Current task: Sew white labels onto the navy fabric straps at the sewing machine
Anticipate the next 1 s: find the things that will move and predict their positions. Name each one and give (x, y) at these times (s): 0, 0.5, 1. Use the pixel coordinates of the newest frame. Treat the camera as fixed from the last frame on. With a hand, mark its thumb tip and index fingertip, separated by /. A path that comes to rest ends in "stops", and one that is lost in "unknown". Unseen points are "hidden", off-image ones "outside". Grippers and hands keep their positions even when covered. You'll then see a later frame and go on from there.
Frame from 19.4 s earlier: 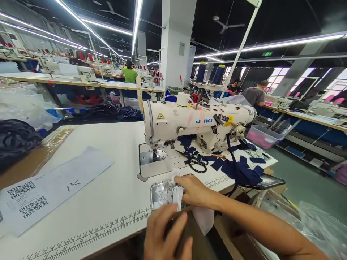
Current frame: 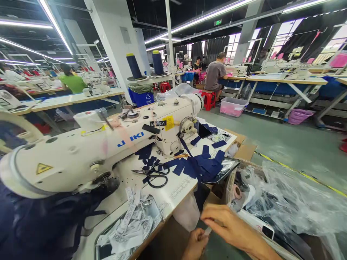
black scissors: (152, 176) (145, 176) (230, 248)
white label ribbon: (207, 232) (211, 219) (213, 210)
right hand: (204, 218)/(202, 225) (155, 178)/(154, 173) (219, 246)/(221, 239)

